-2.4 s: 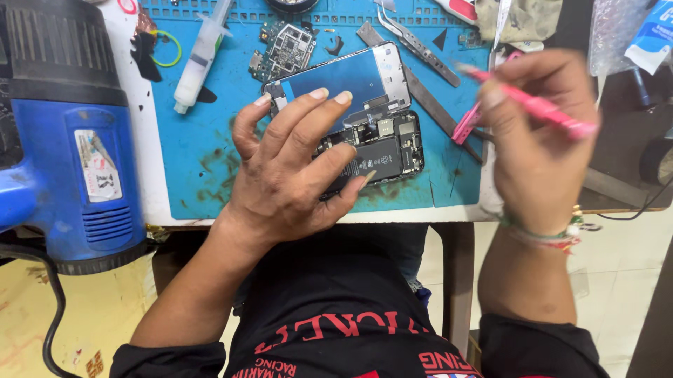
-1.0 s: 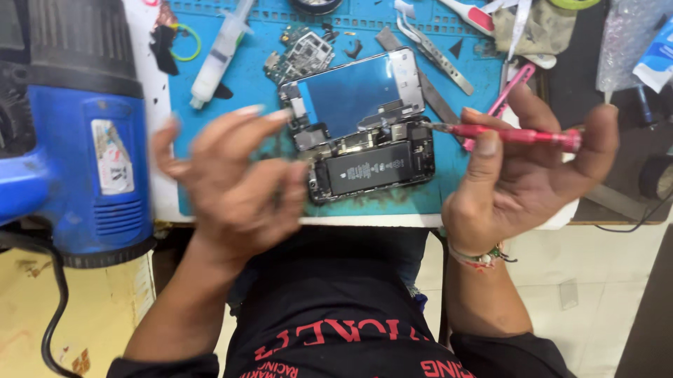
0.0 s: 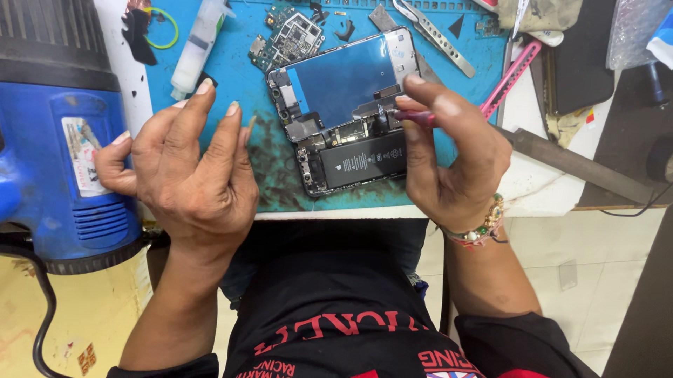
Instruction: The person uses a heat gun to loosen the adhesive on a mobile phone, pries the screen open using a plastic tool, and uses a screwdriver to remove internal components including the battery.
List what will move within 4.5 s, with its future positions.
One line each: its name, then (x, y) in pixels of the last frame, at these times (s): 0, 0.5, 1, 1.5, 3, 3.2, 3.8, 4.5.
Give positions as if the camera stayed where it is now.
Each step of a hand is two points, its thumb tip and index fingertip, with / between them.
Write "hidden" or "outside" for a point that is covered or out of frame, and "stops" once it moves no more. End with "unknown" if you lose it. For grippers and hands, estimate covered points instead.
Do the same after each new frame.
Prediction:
black smartphone: (347, 114) (347, 114) (347, 114) (347, 114) (361, 136) (361, 140) (377, 182) (372, 208)
red precision screwdriver: (423, 118) (397, 115) (409, 104) (488, 87) (469, 36) stops
left hand: (239, 132)/(233, 114) (239, 136)/(232, 116) (230, 134)/(224, 113) (222, 139)/(218, 107) (311, 191)/(307, 179) (313, 201)/(298, 147) (353, 222)/(329, 176) (353, 248)/(325, 226)
right hand: (406, 117)/(438, 96) (399, 120)/(409, 107) (408, 112)/(435, 72) (502, 93)/(575, 60) (454, 136)/(439, 117) (444, 152)/(434, 129) (430, 181)/(455, 148) (411, 241)/(439, 214)

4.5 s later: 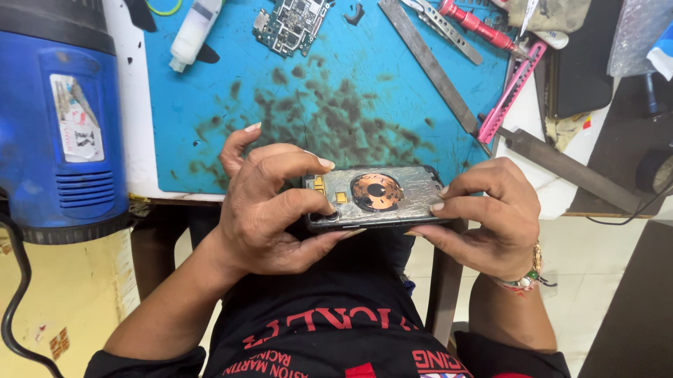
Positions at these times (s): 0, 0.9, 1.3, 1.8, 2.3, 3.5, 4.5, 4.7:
black smartphone: (374, 196) (372, 198) (376, 194) (398, 199) (403, 193) (380, 180) (378, 142) (377, 137)
left hand: (353, 236)/(326, 211) (357, 238)/(327, 210) (360, 234)/(327, 204) (387, 238)/(383, 210) (390, 228)/(403, 200) (298, 246)/(283, 226) (345, 198)/(320, 84) (348, 180)/(335, 65)
right hand: (411, 232)/(441, 205) (411, 229)/(421, 216) (403, 226)/(425, 202) (402, 228)/(433, 197) (404, 229)/(426, 203) (407, 205)/(430, 179) (412, 181)/(440, 104) (418, 181)/(435, 103)

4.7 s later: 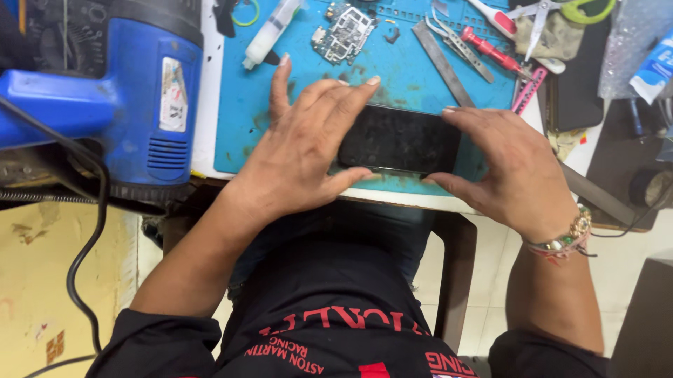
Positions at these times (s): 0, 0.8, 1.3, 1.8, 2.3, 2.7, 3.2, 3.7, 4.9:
black smartphone: (399, 141) (401, 140) (402, 141) (405, 141) (404, 142) (404, 137) (413, 124) (414, 123) (403, 130)
red precision screwdriver: (494, 54) (494, 54) (494, 54) (494, 54) (494, 54) (484, 52) (590, 127) (510, 130) (487, 126)
left hand: (370, 179)/(371, 78) (370, 175)/(365, 101) (378, 176)/(357, 103) (376, 170)/(354, 94) (387, 153)/(366, 98) (395, 117)/(368, 83) (377, 98)/(365, 72) (361, 101)/(362, 74) (352, 103)/(349, 75)
right hand: (431, 182)/(447, 114) (438, 177)/(464, 139) (442, 181)/(468, 141) (445, 180)/(468, 137) (461, 162)/(465, 128) (512, 79)/(503, 61) (571, 125)/(623, 115) (483, 136)/(564, 133) (462, 137)/(535, 123)

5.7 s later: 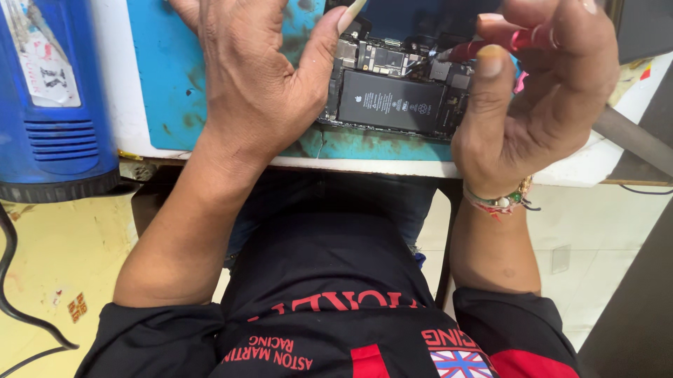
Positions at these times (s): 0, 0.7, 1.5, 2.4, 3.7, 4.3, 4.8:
black smartphone: (400, 69) (409, 69) (408, 82) (386, 112) (388, 101) stops
red precision screwdriver: (494, 45) outside outside stops
left hand: (330, 25)/(316, 7) (373, 52)/(328, 9) (349, 147)/(320, 27) (355, 222)/(391, 43) (297, 234)/(303, 215) (309, 154)/(297, 154) (316, 222)/(307, 207)
right hand: (509, 47)/(578, 6) (592, 15)/outside (405, 144)/(406, 65) (374, 184)/(416, 98) (390, 220)/(408, 220) (390, 177)/(402, 185) (384, 209)/(396, 212)

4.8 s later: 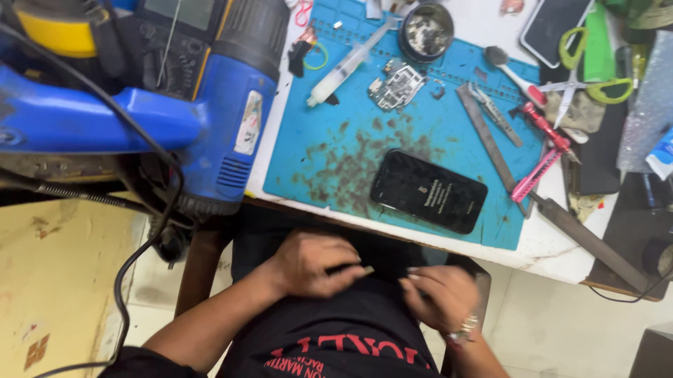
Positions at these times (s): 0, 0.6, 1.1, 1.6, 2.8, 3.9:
left hand: (361, 271)/(353, 259) (375, 209)/(366, 181) (372, 201)/(367, 184) (374, 199)/(367, 186) (375, 205)/(371, 184) (374, 205)/(378, 174)
right hand: (406, 272)/(418, 273) (419, 214)/(432, 157) (417, 212)/(422, 164) (420, 211)/(422, 162) (401, 202)/(398, 155) (394, 209)/(398, 145)

